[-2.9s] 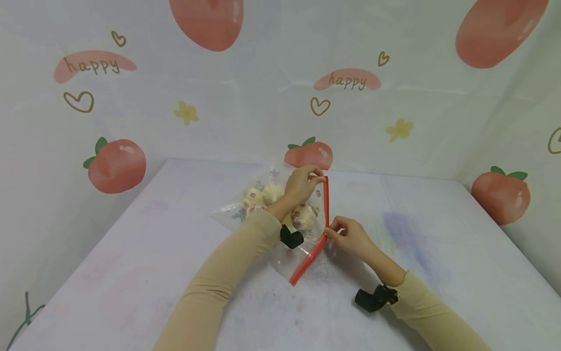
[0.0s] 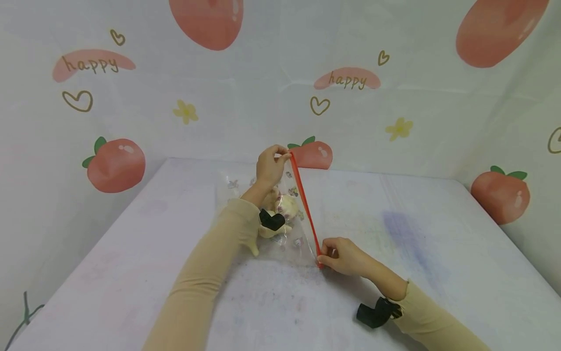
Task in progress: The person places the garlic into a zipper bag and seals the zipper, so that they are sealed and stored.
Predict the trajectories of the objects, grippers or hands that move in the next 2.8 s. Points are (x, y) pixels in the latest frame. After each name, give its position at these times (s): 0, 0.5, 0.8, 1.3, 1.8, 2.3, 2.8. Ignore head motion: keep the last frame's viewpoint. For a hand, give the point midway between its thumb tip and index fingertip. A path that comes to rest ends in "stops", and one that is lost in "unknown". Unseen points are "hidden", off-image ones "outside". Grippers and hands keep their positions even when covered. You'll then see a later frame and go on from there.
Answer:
clear red-zipper bag of garlic: (270, 213) (272, 214) (278, 218) (290, 220) (300, 222) stops
left hand: (288, 154) (296, 159) (296, 166) (249, 184) (246, 207) stops
right hand: (321, 263) (314, 227) (319, 214) (340, 217) (350, 218) stops

